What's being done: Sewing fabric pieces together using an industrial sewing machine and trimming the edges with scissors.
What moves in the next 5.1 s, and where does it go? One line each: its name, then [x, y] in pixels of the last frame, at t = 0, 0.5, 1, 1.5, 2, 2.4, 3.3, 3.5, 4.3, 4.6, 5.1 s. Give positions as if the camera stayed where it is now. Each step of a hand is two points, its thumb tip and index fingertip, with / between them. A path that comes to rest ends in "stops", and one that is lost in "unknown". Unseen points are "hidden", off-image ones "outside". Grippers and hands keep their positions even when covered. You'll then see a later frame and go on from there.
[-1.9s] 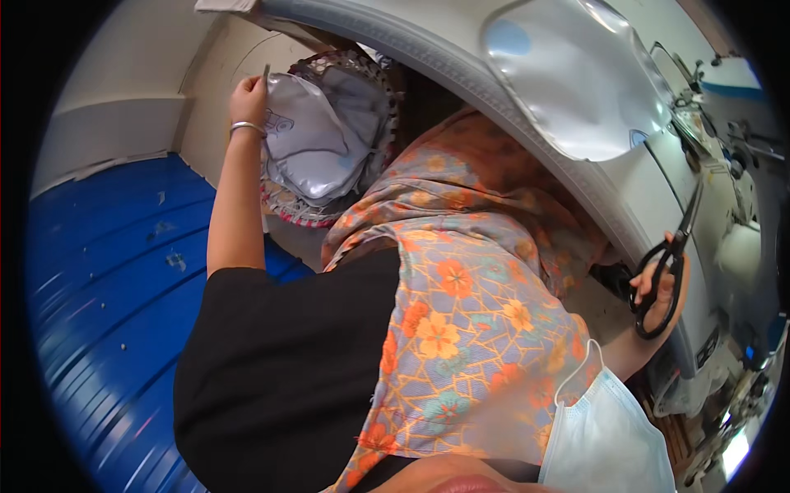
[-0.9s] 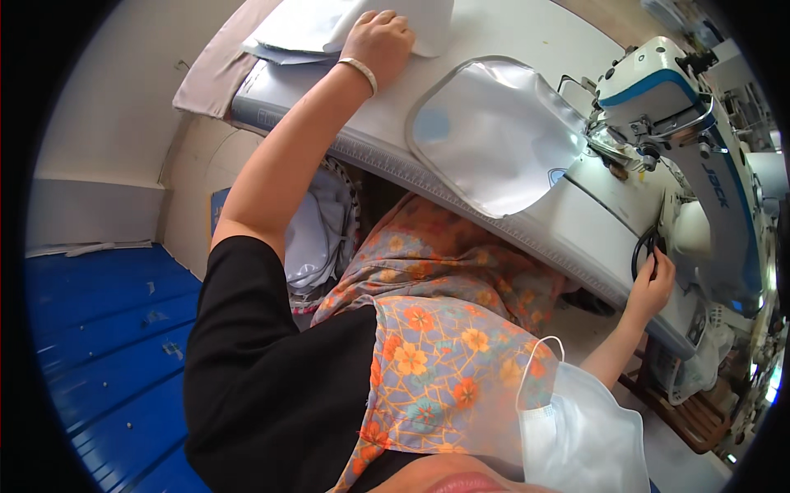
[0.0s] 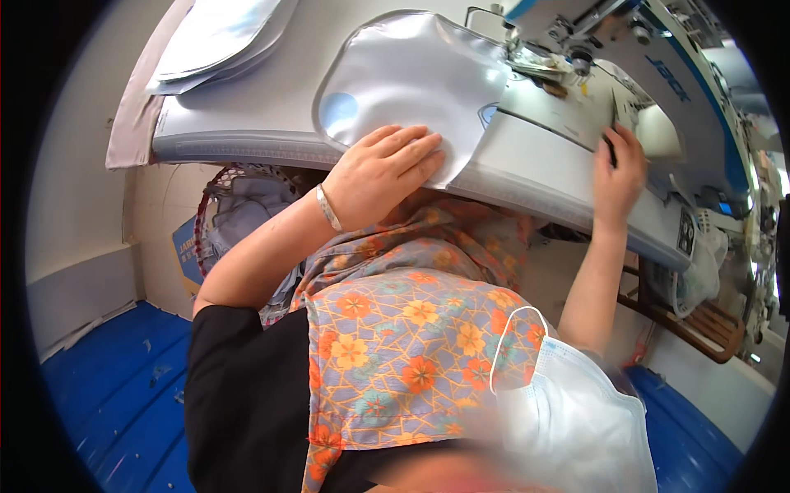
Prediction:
black-handled scissors: [614, 133] [619, 151] stops
silver fabric piece with blue dot: [413, 96] [428, 100] [419, 105] [416, 102] [421, 108] [422, 104] [432, 107] [433, 94] [447, 50] [442, 36] [451, 4]
left hand: [414, 182]/[441, 157] [476, 169]/[478, 142] [398, 69]/[376, 27] [445, 167]/[459, 128] [425, 131]/[425, 77] [463, 203]/[480, 181] [474, 203]/[491, 180] [478, 192]/[493, 170] [488, 122]/[499, 109] [486, 86]/[501, 77] [428, 25]/[431, 3]
right hand: [602, 141]/[606, 128] [527, 113]/[514, 98] [527, 109]/[513, 93] [523, 112]/[499, 91] [517, 117]/[494, 102] [530, 105]/[514, 89] [527, 107]/[510, 92] [528, 108]/[510, 92] [526, 111]/[510, 92] [528, 105]/[514, 82] [535, 108]/[525, 91]

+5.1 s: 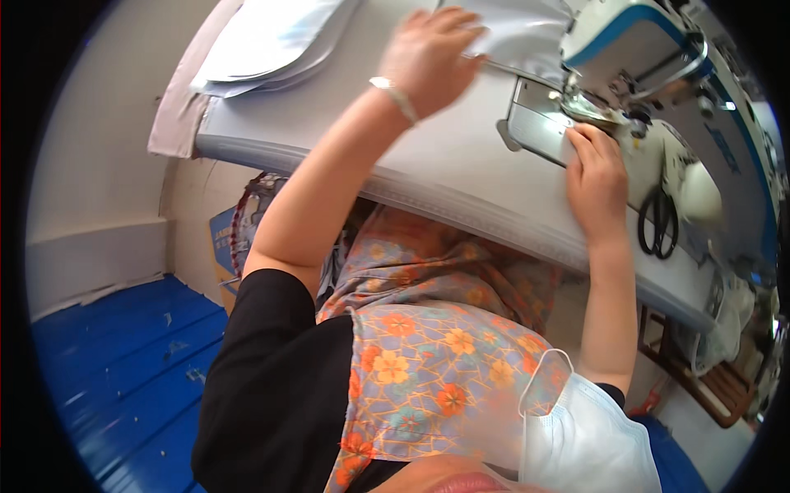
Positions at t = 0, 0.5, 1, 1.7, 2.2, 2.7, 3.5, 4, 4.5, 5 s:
translucent fabric piece with blue dot: hidden [289, 30] [288, 26] [306, 20] [132, 102] [415, 100] [446, 143] [463, 125] [476, 84] [462, 83]
left hand: [474, 51]/[478, 26] [280, 41]/[273, 46] [269, 39]/[276, 41] [290, 40]/[290, 37] [118, 129]/[119, 128] [459, 179]/[467, 156] [526, 126]/[554, 110] [448, 187]/[485, 158] [403, 105]/[435, 93] [435, 138]/[452, 125]
right hand: [579, 150]/[570, 131] [579, 149]/[569, 128] [578, 146]/[568, 126] [333, 63]/[309, 49] [307, 73]/[300, 46] [527, 143]/[518, 106] [549, 151]/[544, 134] [560, 155]/[549, 135] [556, 149]/[547, 126] [547, 145]/[545, 117]

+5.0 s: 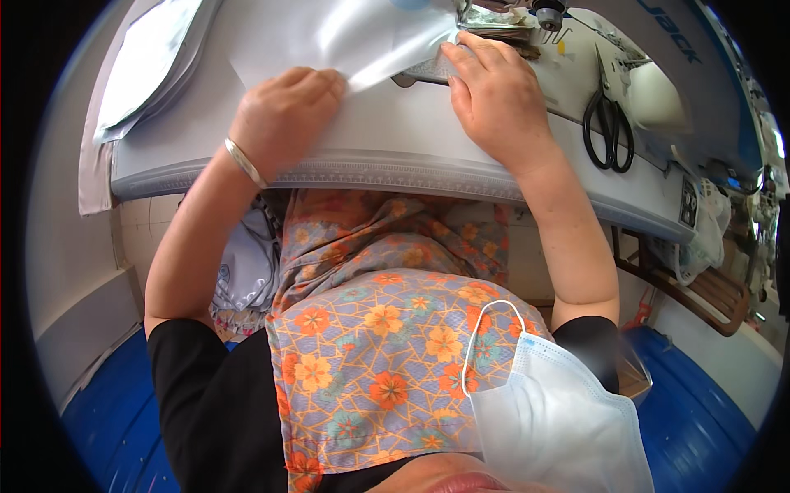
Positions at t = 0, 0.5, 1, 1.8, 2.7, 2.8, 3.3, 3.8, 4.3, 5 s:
black-handled scissors: [606, 113] [606, 113] [606, 113] [606, 113] [606, 113] [606, 113] [606, 113] [606, 113] [606, 113] [489, 201]
silver fabric piece with blue dot: outside outside outside outside outside outside [267, 91] [260, 104] [276, 130] [282, 263]
translucent fabric piece with blue dot: [339, 35] [353, 65] [370, 27] [372, 42] [385, 2] [383, 3] [383, 69] [391, 69] [392, 68] [297, 95]
left hand: [323, 101]/[339, 82] [403, 139]/[419, 117] [338, 65]/[363, 39] [419, 129]/[431, 109] [318, 19]/[328, 7] [299, 24]/[308, 17] [370, 173]/[381, 161] [391, 180]/[392, 169] [398, 212]/[397, 206] [311, 158]/[312, 152]
right hand: [456, 75]/[447, 45] [465, 74]/[453, 49] [458, 75]/[448, 49] [464, 74]/[453, 51] [461, 77]/[454, 48] [461, 76]/[454, 48] [456, 79]/[441, 58] [465, 83]/[451, 69] [477, 83]/[464, 65] [496, 225]/[479, 160]

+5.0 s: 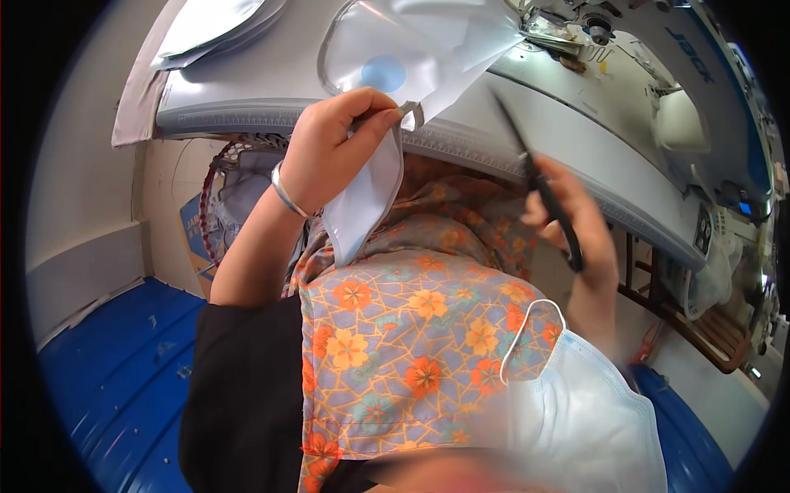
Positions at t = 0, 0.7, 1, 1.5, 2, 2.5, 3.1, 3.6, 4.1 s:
black-handled scissors: [541, 187] [473, 168] [633, 187] [647, 163] [645, 154] stops
silver fabric piece with blue dot: [364, 191] [338, 186] [199, 225] [251, 209] stops
translucent fabric piece with blue dot: [413, 49] [407, 62] [407, 62] [426, 57] [434, 61] [448, 28] outside outside outside
translucent fabric piece with blue dot: hidden hidden hidden hidden hidden hidden hidden [212, 21] [237, 9]
left hand: [391, 118]/[390, 114] [344, 102]/[352, 103] [164, 165]/[170, 163] [426, 163]/[436, 125] [485, 163]/[496, 146] [482, 117]/[498, 99] [483, 47]/[496, 40] outside [229, 16]/[230, 17]
right hand: [547, 207]/[531, 156] [474, 184]/[459, 156] [625, 186]/[633, 165] [643, 167]/[656, 157] [535, 73]/[519, 56] [537, 79]/[519, 59] [534, 69]/[522, 50] [544, 77]/[533, 62] [543, 74]/[533, 60]

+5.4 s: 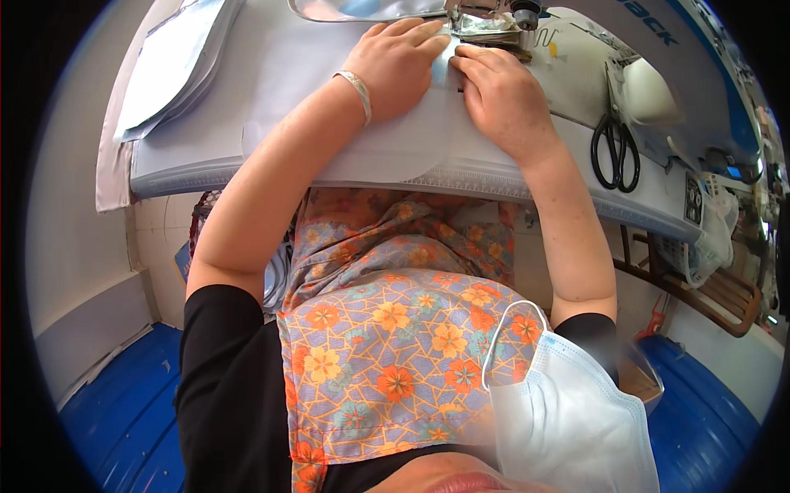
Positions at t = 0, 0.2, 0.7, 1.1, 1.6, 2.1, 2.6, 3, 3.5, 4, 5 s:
translucent fabric piece with blue dot: [364, 7] [364, 7] [364, 7] [364, 7] [364, 7] [364, 7] [364, 7] [364, 7] [364, 7] [364, 7] [293, 81]
translucent fabric piece with blue dot: [346, 108] [353, 93] [366, 55] [369, 31] [353, 68] [374, 50] [372, 30] [366, 53] [368, 39] [383, 16] [410, 77]
left hand: [422, 64]/[443, 38] [399, 123]/[427, 86] [303, 100]/[333, 79] [302, 70]/[328, 50] [372, 147]/[387, 127] [391, 110]/[414, 86] [333, 74]/[352, 52] [389, 134]/[401, 109] [424, 103]/[438, 80] [386, 41]/[399, 26] [420, 163]/[426, 150]

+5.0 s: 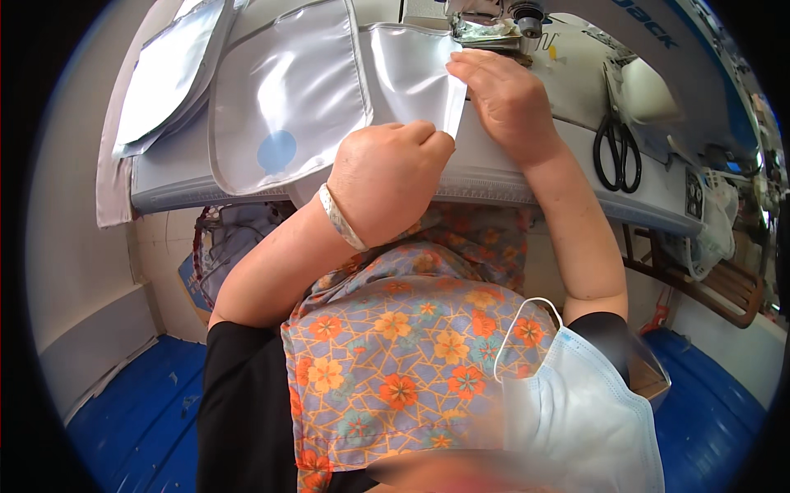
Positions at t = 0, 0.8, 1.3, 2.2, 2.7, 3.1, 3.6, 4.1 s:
black-handled scissors: [615, 136] [614, 134] [432, 224] [502, 186] [606, 179] [620, 175] [609, 148] [603, 131]
translucent fabric piece with blue dot: [290, 99] [270, 147] [223, 200] [212, 271] [231, 290] [234, 280] [226, 274] [226, 274]
translucent fabric piece with blue dot: [407, 86] [403, 97] [368, 96] [372, 106] [372, 106] [372, 106] [372, 106] [378, 97]
left hand: [422, 173]/[427, 160] [389, 211]/[379, 214] [335, 167]/[336, 164] [157, 236]/[161, 233] [299, 248]/[301, 243] [225, 248]/[225, 248] [292, 253]/[294, 237] [441, 184]/[453, 159]
right hand: [465, 81]/[450, 68] [615, 147]/[621, 125] [450, 263]/[429, 205] [519, 194]/[501, 157] [614, 184]/[600, 141] [629, 173]/[614, 137] [610, 150]/[620, 129] [485, 79]/[476, 61]

